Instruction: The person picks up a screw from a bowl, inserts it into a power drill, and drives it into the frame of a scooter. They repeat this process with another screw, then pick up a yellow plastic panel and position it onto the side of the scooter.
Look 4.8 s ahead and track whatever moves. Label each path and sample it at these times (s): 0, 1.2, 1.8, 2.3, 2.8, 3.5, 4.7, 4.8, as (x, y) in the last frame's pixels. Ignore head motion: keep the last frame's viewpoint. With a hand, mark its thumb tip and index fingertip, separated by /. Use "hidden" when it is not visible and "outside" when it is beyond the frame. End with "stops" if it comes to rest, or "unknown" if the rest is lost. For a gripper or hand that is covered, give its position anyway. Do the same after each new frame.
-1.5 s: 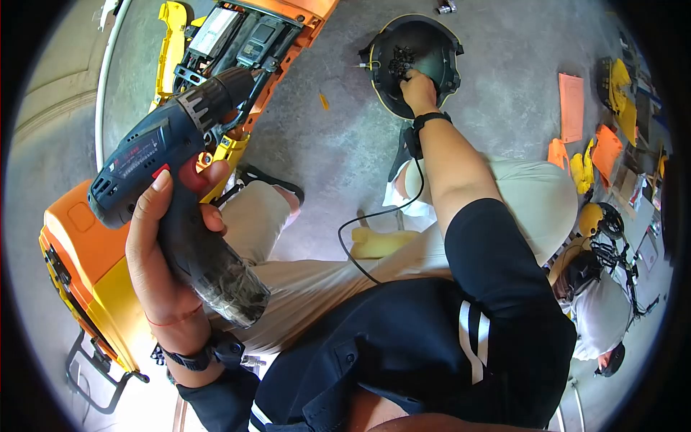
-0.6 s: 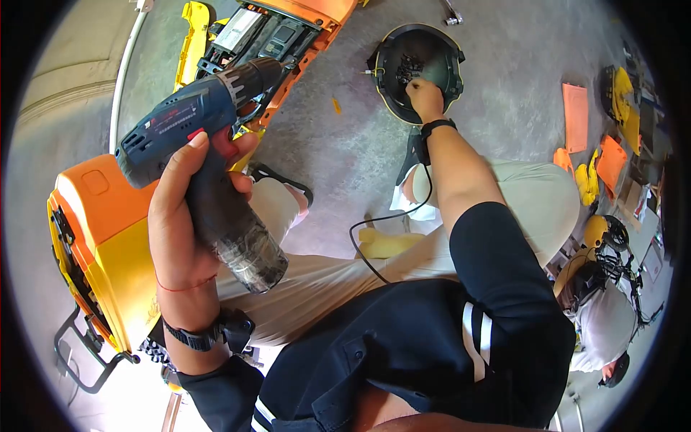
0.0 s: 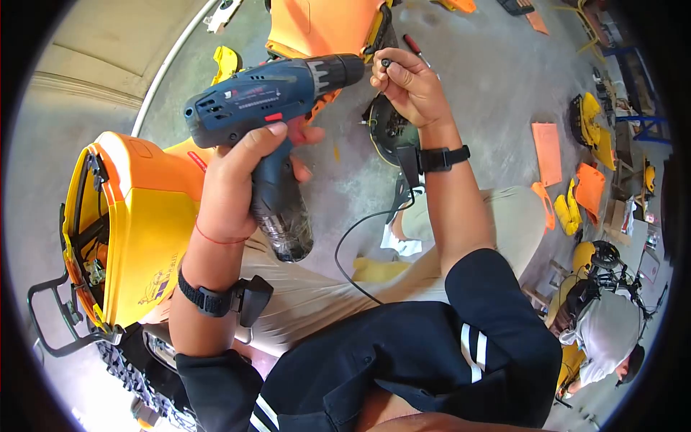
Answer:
blue cordless power drill: (268, 117) (275, 126) (317, 114) (404, 113) (435, 94) (345, 74) (211, 51) (210, 50)
small black screw: (385, 63) hidden hidden hidden hidden hidden (215, 105) (210, 110)
short metal driver bit: (369, 64) hidden hidden hidden hidden (288, 49) hidden hidden
left hand: (279, 126)/(295, 109) (301, 168)/(305, 126) (355, 172)/(345, 121) (453, 211)/(422, 105) (438, 147)/(376, 71) (310, 96)/(310, 80) (240, 85)/(205, 63) (241, 89)/(204, 63)
right hand: (395, 67)/(380, 56) (412, 58)/(385, 51) unknown

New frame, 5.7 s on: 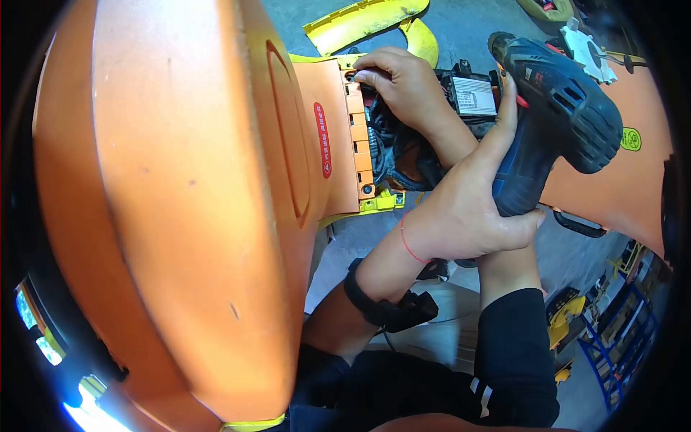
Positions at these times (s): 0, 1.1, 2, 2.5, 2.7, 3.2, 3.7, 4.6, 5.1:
blue cordless power drill: (545, 117) (520, 95) (513, 92) (509, 90) (507, 87) (513, 82) (546, 142) (453, 78) (442, 87)
short metal driver bit: hidden hidden hidden hidden hidden hidden (417, 51) (358, 89) (349, 103)
left hand: (533, 222)/(497, 77) (520, 199)/(466, 67) (518, 194)/(469, 76) (517, 189)/(461, 68) (515, 191)/(462, 73) (521, 181)/(460, 61) (529, 210)/(488, 118) (443, 128)/(442, 90) (455, 137)/(440, 87)
right hand: (364, 73)/(361, 62) (355, 76)/(353, 70) (365, 86)/(355, 79) (357, 75)/(360, 71) (351, 77)/(360, 73) (414, 56)/(412, 43) (534, 181)/(519, 132) (441, 103)/(432, 92) (438, 114)/(426, 101)

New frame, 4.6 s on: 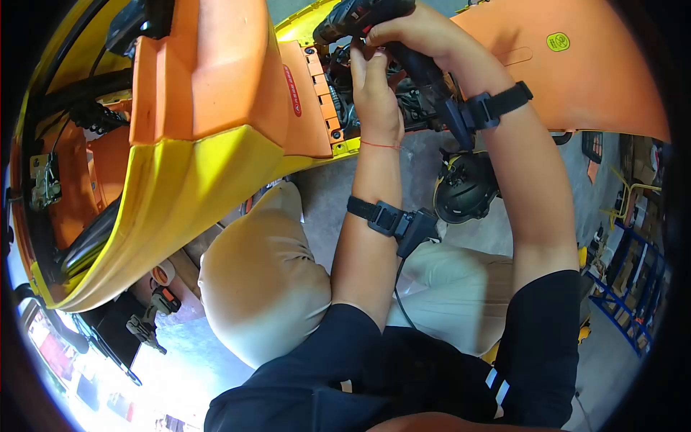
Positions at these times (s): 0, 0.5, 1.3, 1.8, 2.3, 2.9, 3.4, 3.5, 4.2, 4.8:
blue cordless power drill: (378, 22) (369, 26) (355, 27) (313, 29) (312, 22) (309, 24) (312, 22) (312, 21) (314, 17) (315, 11)
left hand: (377, 53)/(372, 32) (388, 58)/(370, 30) (385, 57)/(366, 29) (378, 61)/(366, 46) (381, 60)/(374, 47) (375, 63)/(372, 51) (375, 63)/(372, 52) (376, 64)/(372, 52) (377, 64)/(376, 51) (385, 62)/(384, 51)
right hand: (372, 39)/(366, 36) (370, 44)/(361, 40) (361, 41)/(340, 31) (351, 29)/(336, 22) (344, 27)/(330, 27) (328, 28)/(327, 31) (342, 25)/(343, 27) (339, 28)/(341, 31) (332, 31)/(334, 34) (334, 35)/(335, 36)

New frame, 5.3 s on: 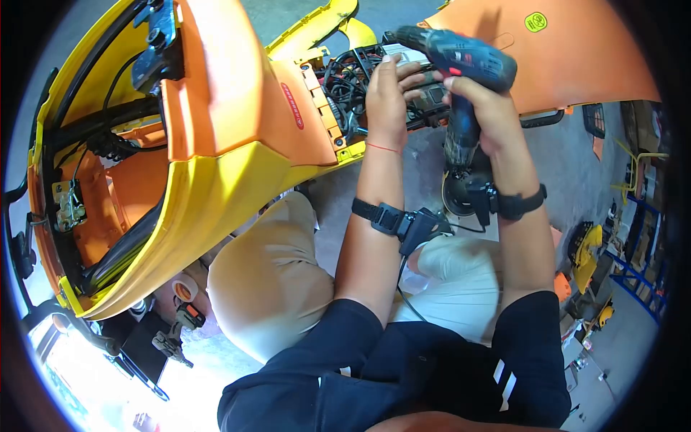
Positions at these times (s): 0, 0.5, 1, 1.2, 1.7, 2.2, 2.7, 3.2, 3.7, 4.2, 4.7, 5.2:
blue cordless power drill: (462, 73) (458, 131) (473, 118) (472, 120) (486, 144) (471, 168) (432, 196) (413, 206) (496, 221) (548, 327) (549, 335) (549, 324)
small black screw: hidden hidden hidden hidden hidden hidden hidden hidden (556, 179) (584, 354) (587, 356) (594, 338)
short metal driver bit: (381, 42) hidden hidden hidden hidden (504, 120) (457, 157) (438, 170) (528, 192) (572, 317) (580, 330) (588, 320)
left hand: (384, 60)/(395, 55) (435, 67)/(483, 87) (452, 59)/(503, 84) (459, 70)/(498, 90) (490, 104)/(504, 112) (484, 165)/(477, 144) (442, 195)/(444, 183) (424, 204)/(425, 195) (497, 235)/(508, 215) (529, 349)/(552, 321) (534, 355)/(554, 330) (539, 346)/(551, 317)
right hand: (450, 80)/(444, 69) (532, 155)/(519, 145) (473, 178)/(471, 175) (465, 174)/(465, 172) (460, 167)/(462, 166) (462, 171)/(460, 174) (457, 178)/(455, 178) (458, 168)/(455, 167) (560, 189)/(560, 175) (588, 358)/(590, 347) (593, 359)/(595, 349) (602, 345)/(605, 332)

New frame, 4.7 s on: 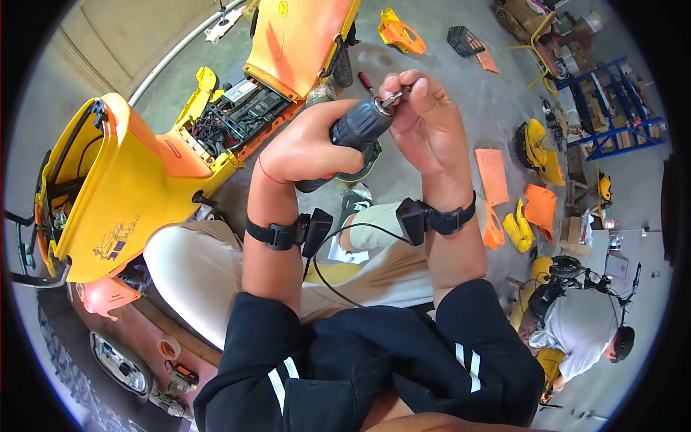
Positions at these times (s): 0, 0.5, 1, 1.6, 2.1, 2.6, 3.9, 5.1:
blue cordless power drill: (348, 132) (333, 124) (321, 126) (314, 114) (397, 116) (383, 130) (370, 135) (438, 111)
small black screw: (403, 93) (375, 76) (352, 76) hidden hidden hidden hidden hidden
short metal driver bit: (390, 102) (371, 85) (354, 83) (332, 70) (312, 59) (305, 82) hidden hidden
left hand: (357, 160)/(369, 131) (342, 145)/(345, 124) (332, 142)/(333, 129) (258, 66)/(293, 67) (341, 70)/(357, 76) (345, 75)/(366, 83) (309, 72)/(314, 83) (264, 207)/(258, 212)
right hand: (419, 87)/(397, 79) (394, 67)/(379, 61) (366, 67)/(351, 68) (350, 144)/(342, 119) (376, 136)/(377, 106) (377, 159)/(354, 128) (363, 166)/(353, 131) (454, 112)/(425, 93)

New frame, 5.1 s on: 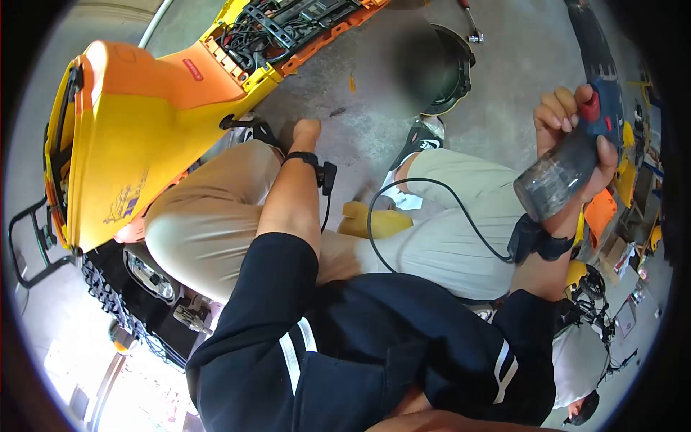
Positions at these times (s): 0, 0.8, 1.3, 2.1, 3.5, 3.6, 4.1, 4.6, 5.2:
blue cordless power drill: (588, 130) (590, 79) (582, 60) (576, 62) (597, 23) (581, 9) (582, 17) (514, 90) (478, 100)
left hand: (315, 122)/(308, 125) (411, 85)/(405, 82) (426, 57)/(425, 56) (440, 36)/(433, 21) unknown
right hand: (609, 151)/(580, 87) (604, 81)/(577, 49) (593, 60)/(565, 36) (581, 48)/(554, 24) (611, 140)/(527, 3) (606, 123)/outside (548, 176)/outside (489, 210)/(337, 41) (468, 214)/(328, 54)

